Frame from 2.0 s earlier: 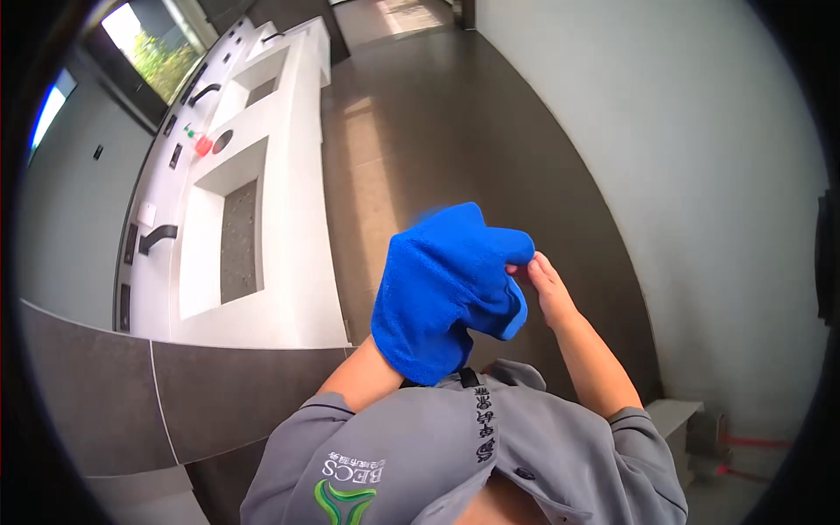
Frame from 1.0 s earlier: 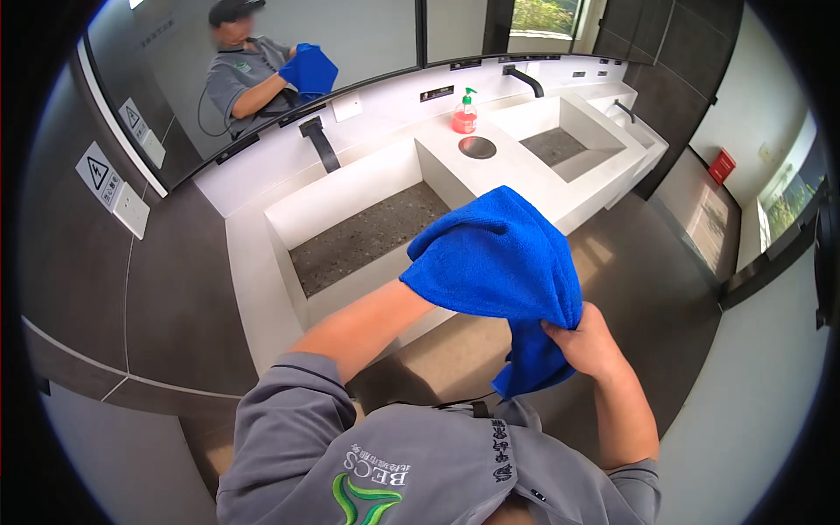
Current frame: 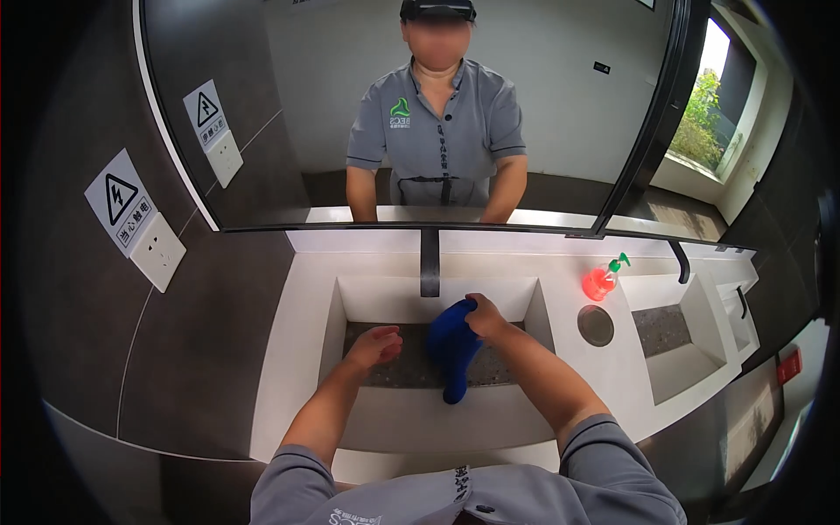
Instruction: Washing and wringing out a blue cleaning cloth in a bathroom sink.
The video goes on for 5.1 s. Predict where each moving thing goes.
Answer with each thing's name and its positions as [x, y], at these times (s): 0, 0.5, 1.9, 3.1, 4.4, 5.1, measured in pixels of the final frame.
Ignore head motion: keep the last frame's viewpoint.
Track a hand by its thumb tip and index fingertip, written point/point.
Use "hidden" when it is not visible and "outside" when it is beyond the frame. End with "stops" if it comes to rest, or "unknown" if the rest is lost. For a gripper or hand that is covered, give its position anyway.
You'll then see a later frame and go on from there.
blue cleaning cloth: [451, 344] [429, 361] [431, 340] [415, 338] [419, 371] [426, 360]
left hand: [399, 340]/[401, 336] [391, 317]/[397, 316] [390, 319]/[424, 314] [403, 324]/[421, 322] [402, 338]/[431, 336] [410, 339]/[434, 341]
right hand: [470, 318]/[468, 297] [420, 320]/[419, 307] [413, 353]/[414, 341] [404, 346]/[411, 342] [412, 393]/[410, 381] [404, 373]/[406, 360]

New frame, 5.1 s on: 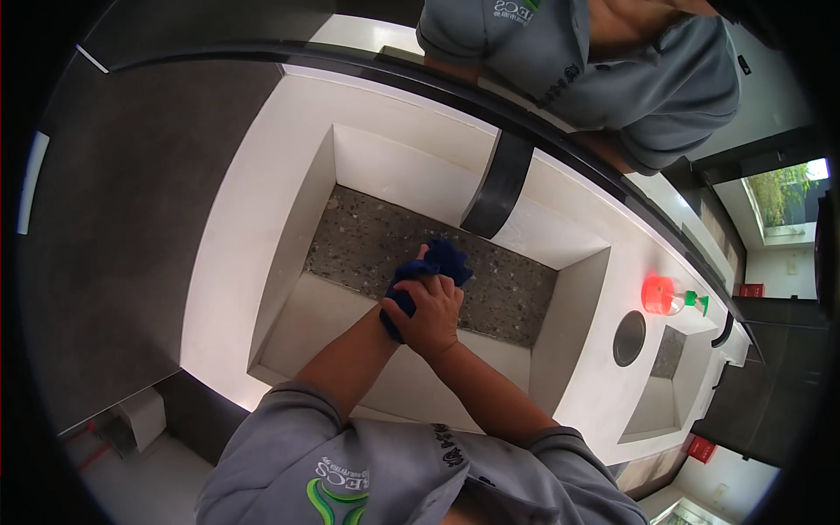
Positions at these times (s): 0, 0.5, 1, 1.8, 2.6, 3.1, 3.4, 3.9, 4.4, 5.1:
blue cleaning cloth: [427, 276] [445, 279] [447, 269] stops
pink soap bottle with green pump: [667, 295] [667, 295] [667, 295] [667, 295] [528, 348] [464, 358] [464, 343] [461, 345] [469, 337] [465, 325]
left hand: [416, 242]/[447, 256] [399, 258]/[405, 256] [381, 269]/[370, 238] [370, 291]/[368, 268] [459, 374]/[472, 311] [456, 392]/[461, 345] [462, 380]/[452, 329] [464, 382]/[463, 339] [466, 373]/[465, 325] [464, 363]/[462, 312]
right hand: [392, 305]/[401, 285] [503, 259]/[506, 265] [508, 292]/[528, 280] [675, 299]/[682, 309] [550, 364]/[554, 331] [492, 327]/[473, 311] [510, 298]/[473, 310] [497, 299]/[470, 310] [514, 291]/[483, 303] [510, 277]/[483, 289]

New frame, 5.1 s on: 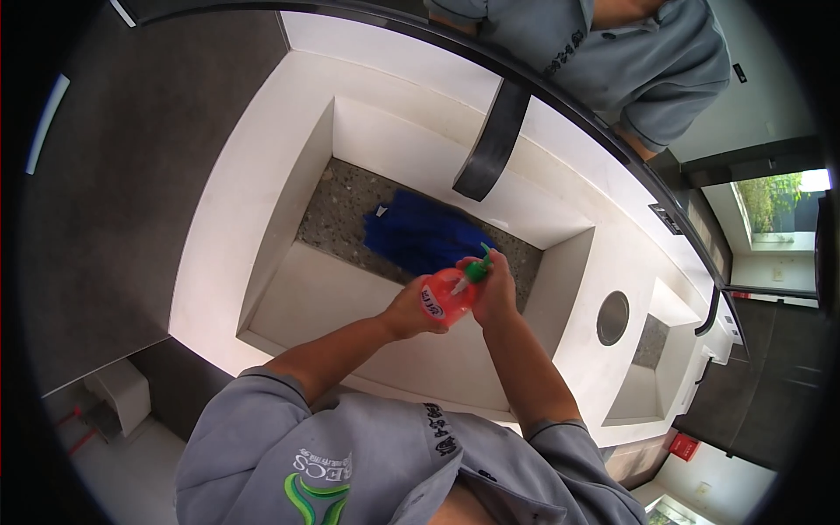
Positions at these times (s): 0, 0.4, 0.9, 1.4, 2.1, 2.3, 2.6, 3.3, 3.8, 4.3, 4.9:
blue cleaning cloth: [425, 236] [425, 236] [425, 236] [425, 236] [425, 236] [425, 236] [435, 248] [421, 251] [433, 253] [426, 251] [424, 245]
pink soap bottle with green pump: [450, 293] [459, 311] [641, 280] [634, 275] [639, 272] stops
left hand: [449, 331]/[448, 283] [441, 349]/[445, 285] [424, 308]/[423, 266] [398, 308]/[395, 278] [397, 289]/[397, 258] [399, 266]/[405, 227] [392, 268]/[406, 231] [395, 281]/[405, 258] [400, 279]/[413, 253] unknown
right hand: [495, 248]/[469, 259] [472, 314]/[477, 291] [652, 282]/[660, 284] [648, 263]/[656, 271] [652, 267]/[660, 284] [569, 274]/[582, 274] [496, 267]/[517, 270] [436, 259]/[435, 239] [451, 241]/[461, 242] [434, 238]/[443, 237] [388, 246]/[395, 240]

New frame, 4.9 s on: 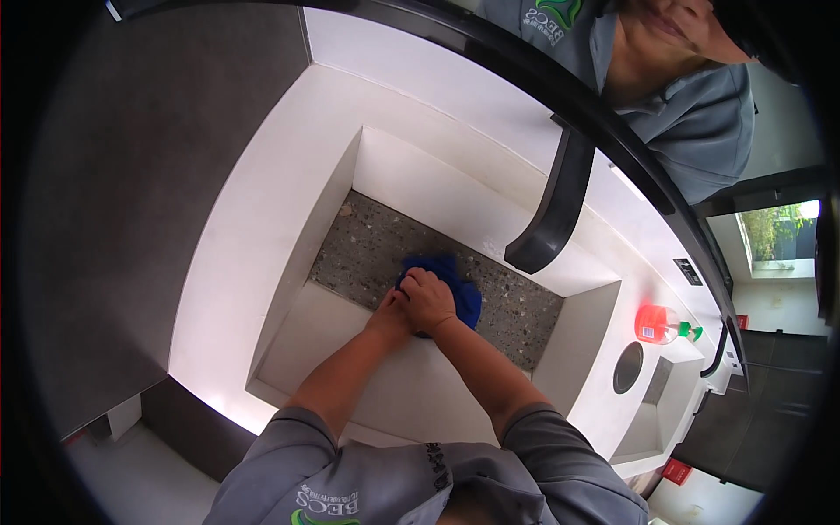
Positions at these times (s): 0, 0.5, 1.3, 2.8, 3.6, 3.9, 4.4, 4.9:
blue cleaning cloth: [442, 289] [443, 293] [459, 298] [572, 323] [480, 304] [450, 308] [466, 309] [460, 305]
right hand: [406, 291]/[414, 286] [423, 295]/[432, 292] [484, 297]/[491, 295] [586, 314]/[604, 299] [539, 284]/[547, 295] [474, 304]/[478, 294] [501, 291]/[509, 289] [485, 284]/[494, 277]

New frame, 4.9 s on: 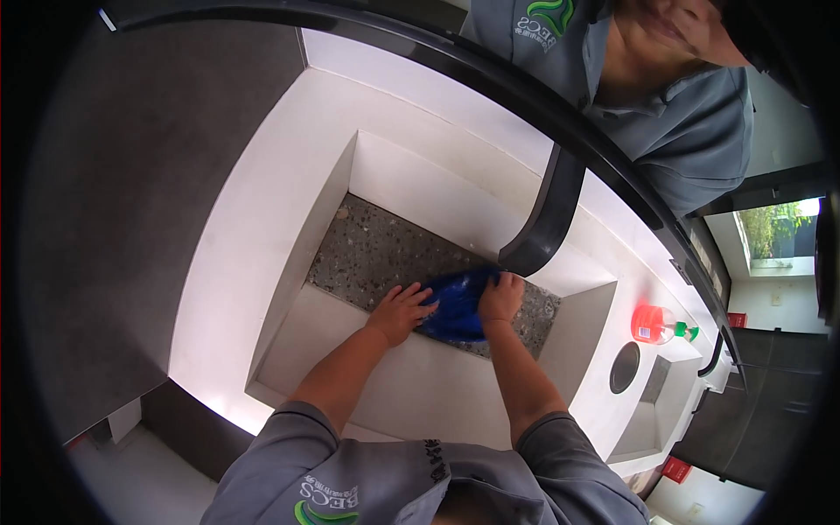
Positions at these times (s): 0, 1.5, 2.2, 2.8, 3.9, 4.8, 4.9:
blue cleaning cloth: [458, 304] [479, 308] [471, 302] [505, 281] [463, 279] [479, 280] [473, 271]
left hand: [419, 321]/[434, 306] [458, 293]/[460, 283] [470, 267]/[469, 249] [460, 260]/[451, 237] [471, 231]/[465, 235] [446, 235]/[485, 248] [444, 242]/[487, 252]
right hand: [483, 284]/[492, 276] [495, 320]/[515, 302] [478, 281]/[472, 280] [520, 267]/[512, 250] [462, 245]/[476, 243] [453, 271]/[463, 261] [443, 276]/[453, 266]

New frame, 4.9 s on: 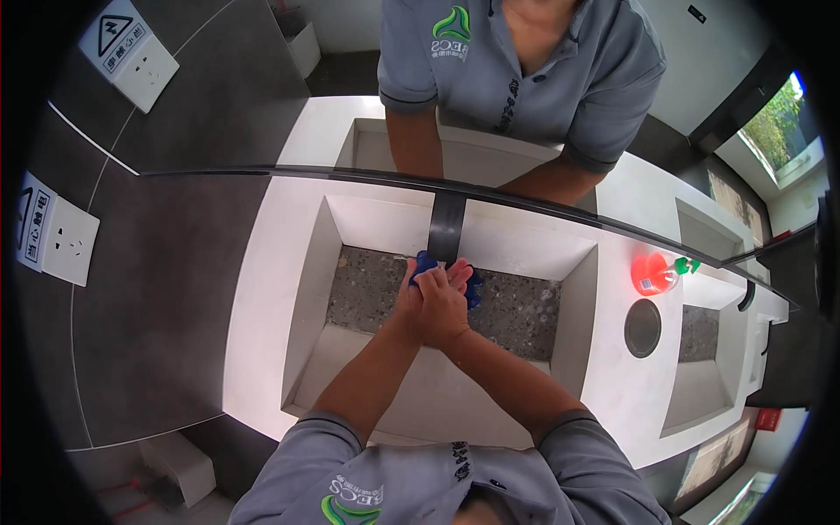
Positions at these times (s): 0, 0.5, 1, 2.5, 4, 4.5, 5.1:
left hand: [413, 261]/[453, 259] [430, 272]/[448, 265] [426, 271]/[433, 265] [394, 270]/[434, 269] [411, 274]/[441, 272] [415, 315]/[399, 283] [464, 306]/[452, 275]
right hand: [418, 288]/[425, 278] [445, 260]/[455, 251] [462, 285]/[456, 275] [414, 313]/[404, 292] [402, 307]/[412, 300] [471, 255]/[479, 252] [438, 276]/[440, 260]

